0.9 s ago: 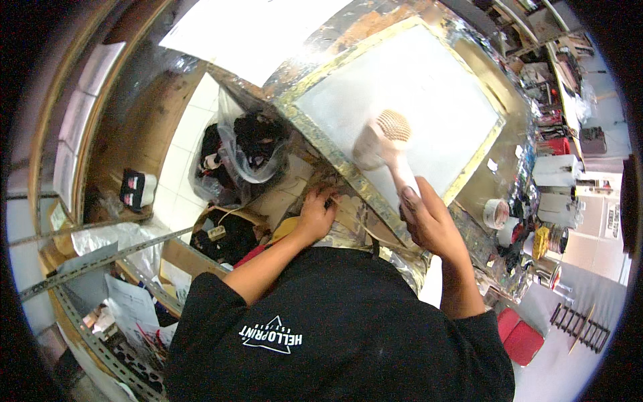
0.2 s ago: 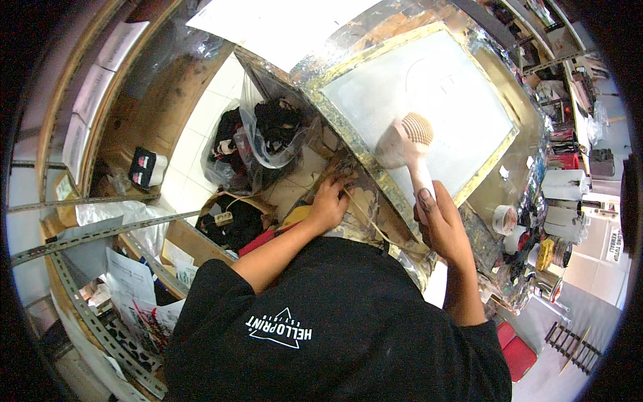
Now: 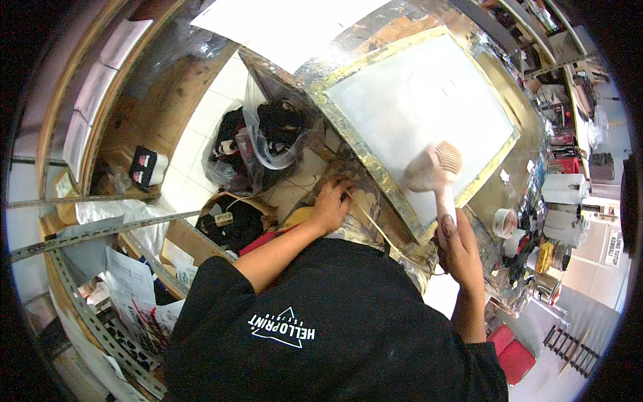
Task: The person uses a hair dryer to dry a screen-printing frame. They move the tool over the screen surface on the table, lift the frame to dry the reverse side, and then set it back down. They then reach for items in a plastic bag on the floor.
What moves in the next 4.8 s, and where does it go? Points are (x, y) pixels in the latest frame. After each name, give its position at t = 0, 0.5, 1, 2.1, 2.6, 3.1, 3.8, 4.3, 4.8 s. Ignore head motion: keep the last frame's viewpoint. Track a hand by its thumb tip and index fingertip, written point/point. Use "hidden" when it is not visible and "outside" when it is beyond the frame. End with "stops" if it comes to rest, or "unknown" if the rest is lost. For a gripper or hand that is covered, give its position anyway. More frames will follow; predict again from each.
pale pink hair dryer: (441, 176) (472, 142) (510, 164) (347, 142) (266, 31) (255, 26) (283, 20) (274, 15) (267, 9)
white power cord with plug: (366, 214) (367, 219) (383, 218) (301, 205) (302, 186) (254, 209) (241, 209) (248, 209) (260, 222)
cream power strip: (223, 217) (223, 217) (223, 217) (223, 217) (223, 217) (223, 217) (223, 217) (226, 220) (234, 226)
left hand: (351, 196)/(349, 182) (351, 195)/(352, 182) (349, 197)/(352, 186) (353, 234)/(345, 186) (302, 201)/(295, 196) (269, 214)/(265, 219) (240, 220)/(232, 217) (243, 217)/(241, 214) (246, 227)/(244, 231)
right hand: (448, 218)/(439, 214) (474, 179)/(461, 171) (502, 181)/(489, 182) (356, 185)/(359, 177) (266, 70)/(282, 58) (266, 49)/(277, 39) (282, 39)/(291, 16) (282, 35)/(293, 13) (285, 32)/(292, 8)

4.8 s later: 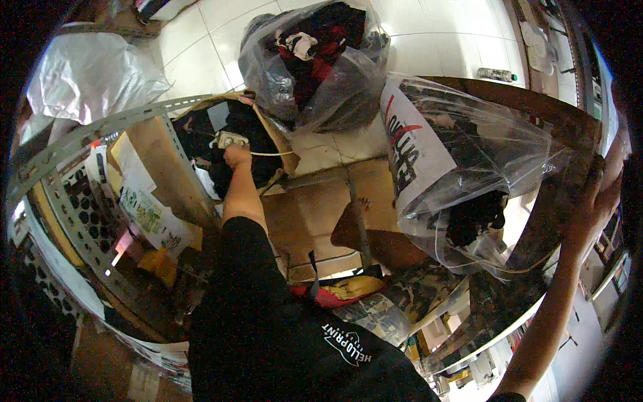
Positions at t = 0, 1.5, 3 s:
pale pink hair dryer: hidden (618, 146) (613, 124)
white power cord with plug: (266, 154) (262, 166) (291, 183)
left hand: (244, 144)/(238, 147) (240, 148)/(238, 145) (278, 157)/(275, 162)
right hand: (599, 166)/(618, 161) (600, 165)/(613, 163) (590, 151)/(605, 151)

